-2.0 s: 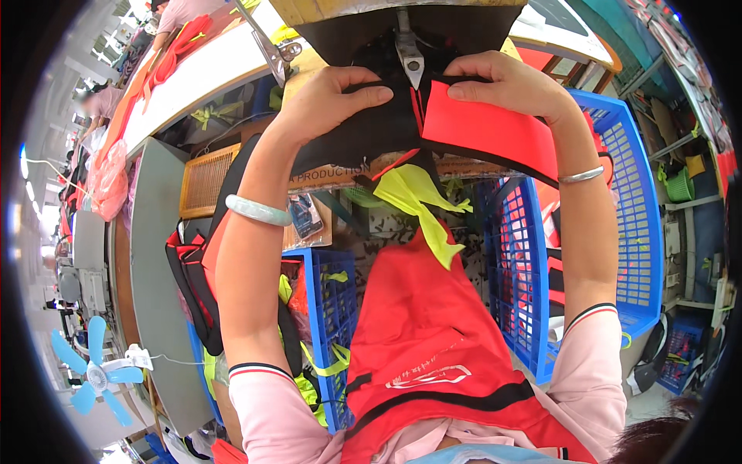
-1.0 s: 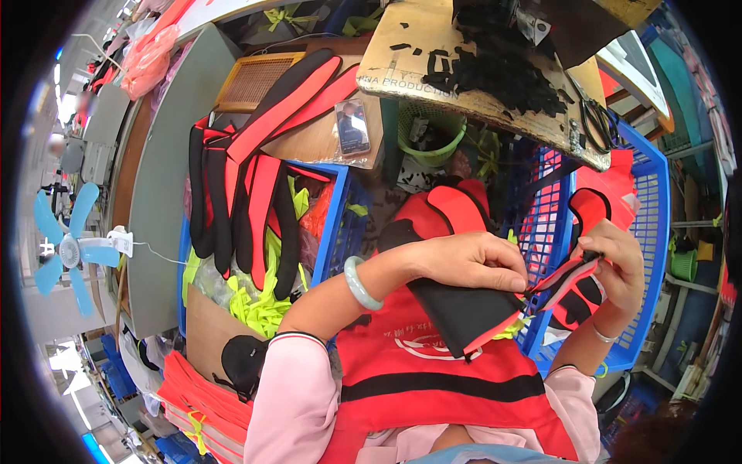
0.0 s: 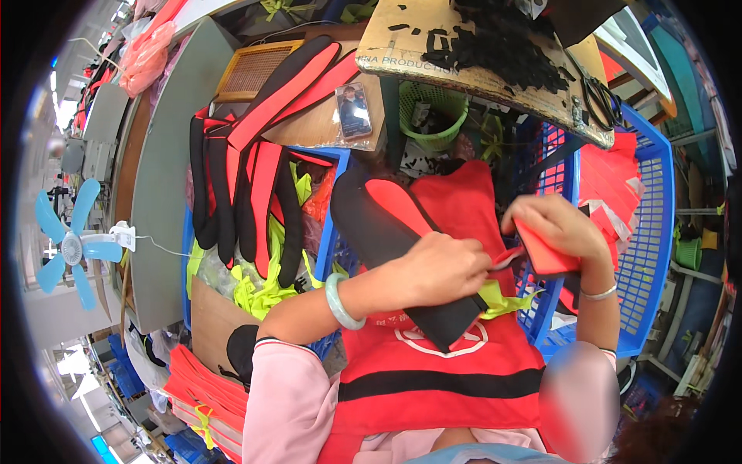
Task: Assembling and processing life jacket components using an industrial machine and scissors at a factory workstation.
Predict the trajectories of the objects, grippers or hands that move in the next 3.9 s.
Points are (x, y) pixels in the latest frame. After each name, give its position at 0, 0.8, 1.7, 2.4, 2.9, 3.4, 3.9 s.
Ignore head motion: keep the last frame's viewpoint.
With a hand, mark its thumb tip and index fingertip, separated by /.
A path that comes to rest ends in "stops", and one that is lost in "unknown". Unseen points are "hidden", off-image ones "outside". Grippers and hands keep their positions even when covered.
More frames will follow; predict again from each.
red and black fabric pieces with neon yellow tie: (458, 278) (467, 314) (498, 71) (489, 40) (405, 210) (430, 279) (455, 251)
left hand: (482, 275)/(476, 268) (470, 295)/(462, 277) (476, 36)/(453, 28) (462, 4)/(436, 4) (422, 170)/(400, 173) (468, 244)/(460, 244) (465, 216)/(467, 198)
right hand: (520, 214)/(513, 226) (527, 300)/(541, 290) (550, 47)/(560, 63) (571, 34)/(576, 47) (567, 242)/(580, 222) (480, 290)/(477, 276) (513, 218)/(537, 183)

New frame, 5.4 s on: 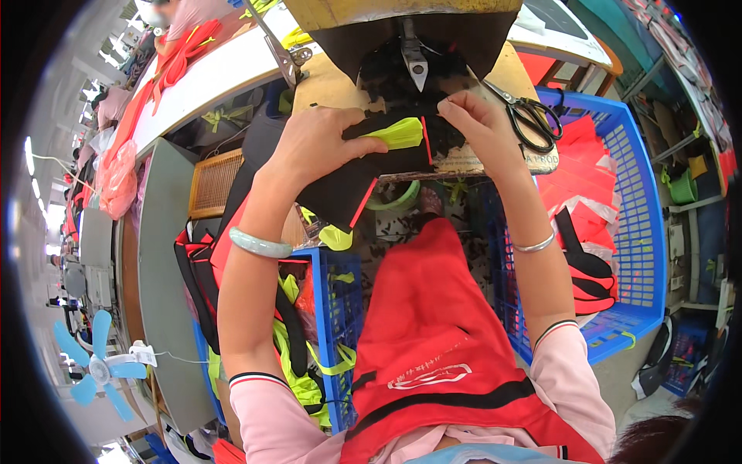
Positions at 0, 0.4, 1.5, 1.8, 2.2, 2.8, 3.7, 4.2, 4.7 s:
red and black fabric pieces with neon yellow tie: (354, 168) (356, 152) (427, 311) (455, 334) (482, 320) (640, 280) hidden hidden hidden
bundle of red and black fabric strips: (206, 261) (206, 261) (206, 261) (206, 261) (206, 261) (206, 261) (176, 286) (137, 348) hidden
left hand: (381, 146)/(344, 138) (379, 129)/(344, 124) (436, 289)/(416, 265) (421, 288)/(433, 283) (405, 273)/(431, 274) (274, 296)/(277, 293) (173, 302)/(173, 289) (123, 387)/(120, 379) unknown
right hand: (442, 105)/(440, 111) (437, 86)/(433, 93) (452, 298)/(443, 276) (466, 334)/(458, 329) (471, 324)/(467, 306) (695, 313)/(694, 299) (586, 268)/(589, 260) (553, 252)/(553, 241) (523, 264)/(520, 254)

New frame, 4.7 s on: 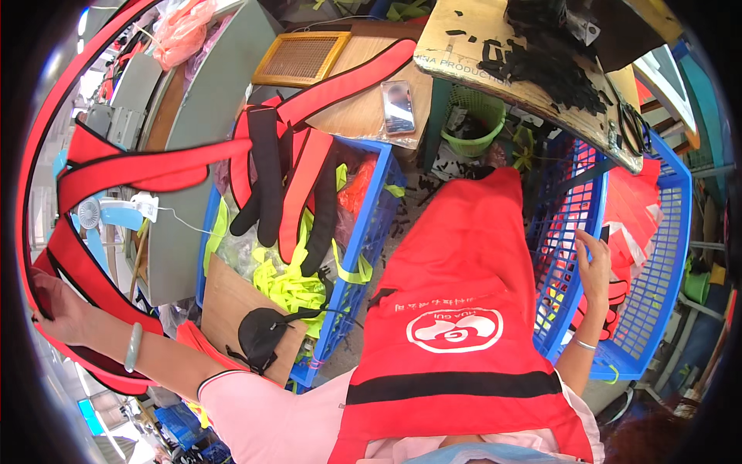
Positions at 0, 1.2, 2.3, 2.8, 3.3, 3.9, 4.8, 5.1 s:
bundle of red and black fabric strips: hidden (427, 256) (426, 255) (477, 224) (503, 252) (542, 302) (478, 239) (476, 219)
right hand: (582, 241)/(580, 233) (443, 266)/(451, 248) (451, 220)/(443, 226) (484, 257)/(466, 221) (508, 270)/(484, 242) (562, 309)/(545, 288) (564, 300)/(553, 283) (570, 288)/(556, 269)

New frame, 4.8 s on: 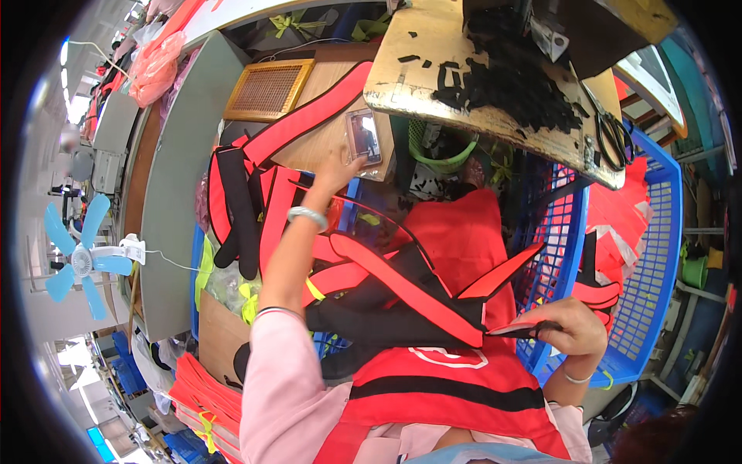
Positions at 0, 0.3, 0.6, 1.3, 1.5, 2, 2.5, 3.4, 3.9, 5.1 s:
bundle of red and black fabric strips: (423, 302) (434, 287) (433, 276) (449, 247) (479, 259) (511, 202) (515, 149) (509, 154) (441, 247) (518, 129)
smartphone: (364, 138) (366, 132) (355, 109) (337, 90) stops
left hand: (373, 169)/(355, 154) (388, 155)/(355, 130) (368, 129)/(344, 105) (463, 244)/(473, 204) (517, 266)/(515, 246) (539, 115)/(534, 114) (528, 68)/(524, 70) (522, 112)/(514, 113) (530, 233)/(537, 215) (524, 84)/(509, 73)
right hand: (535, 335)/(521, 321) (541, 323)/(525, 306) (542, 304)/(527, 286) (535, 247)/(549, 243) (570, 238)/(581, 234) (577, 146)/(578, 145) (567, 90)/(567, 96) (581, 106)/(580, 106) (549, 245)/(546, 220) (570, 102)/(567, 101)

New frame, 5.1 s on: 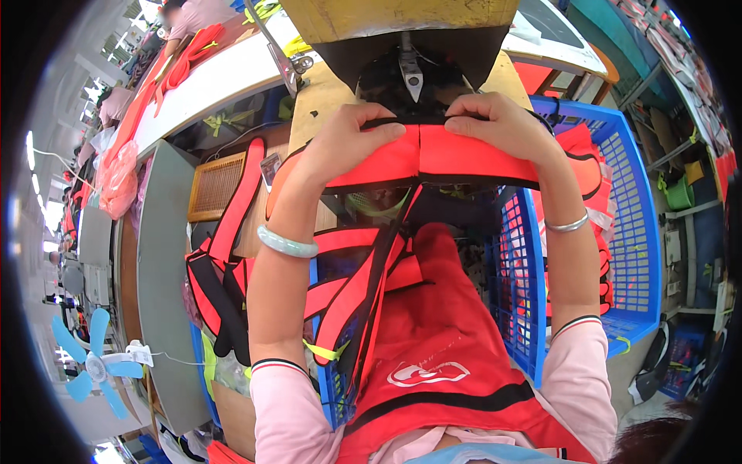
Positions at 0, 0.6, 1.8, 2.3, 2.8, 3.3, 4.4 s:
bundle of red and black fabric strips: (412, 174) (411, 155) (376, 305) (399, 284) (389, 304) (413, 279) (411, 153)
left hand: (401, 132)/(391, 124) (394, 108)/(390, 110) (465, 342)/(467, 335) (451, 296)/(452, 287) (436, 288)/(436, 272) (402, 256)/(398, 235) (392, 111)/(387, 110)
right hand: (451, 126)/(453, 124) (442, 104)/(445, 109) (422, 285)/(423, 264) (576, 283)/(573, 271) (462, 292)/(461, 277) (485, 244)/(485, 221) (437, 105)/(445, 110)

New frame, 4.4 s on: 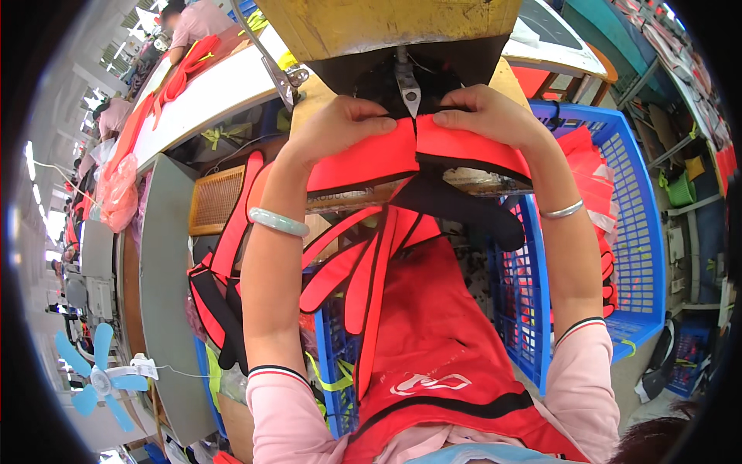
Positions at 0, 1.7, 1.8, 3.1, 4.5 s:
bundle of red and black fabric strips: (412, 168) (446, 331) (447, 318) (418, 171) (431, 227)
left hand: (391, 126)/(385, 124) (446, 312)/(444, 281) (438, 297)/(432, 266) (389, 123)/(378, 115) (406, 172)/(390, 182)
right hand: (437, 119)/(445, 123) (500, 317)/(501, 293) (497, 304)/(496, 279) (445, 124)/(444, 117) (452, 189)/(437, 180)

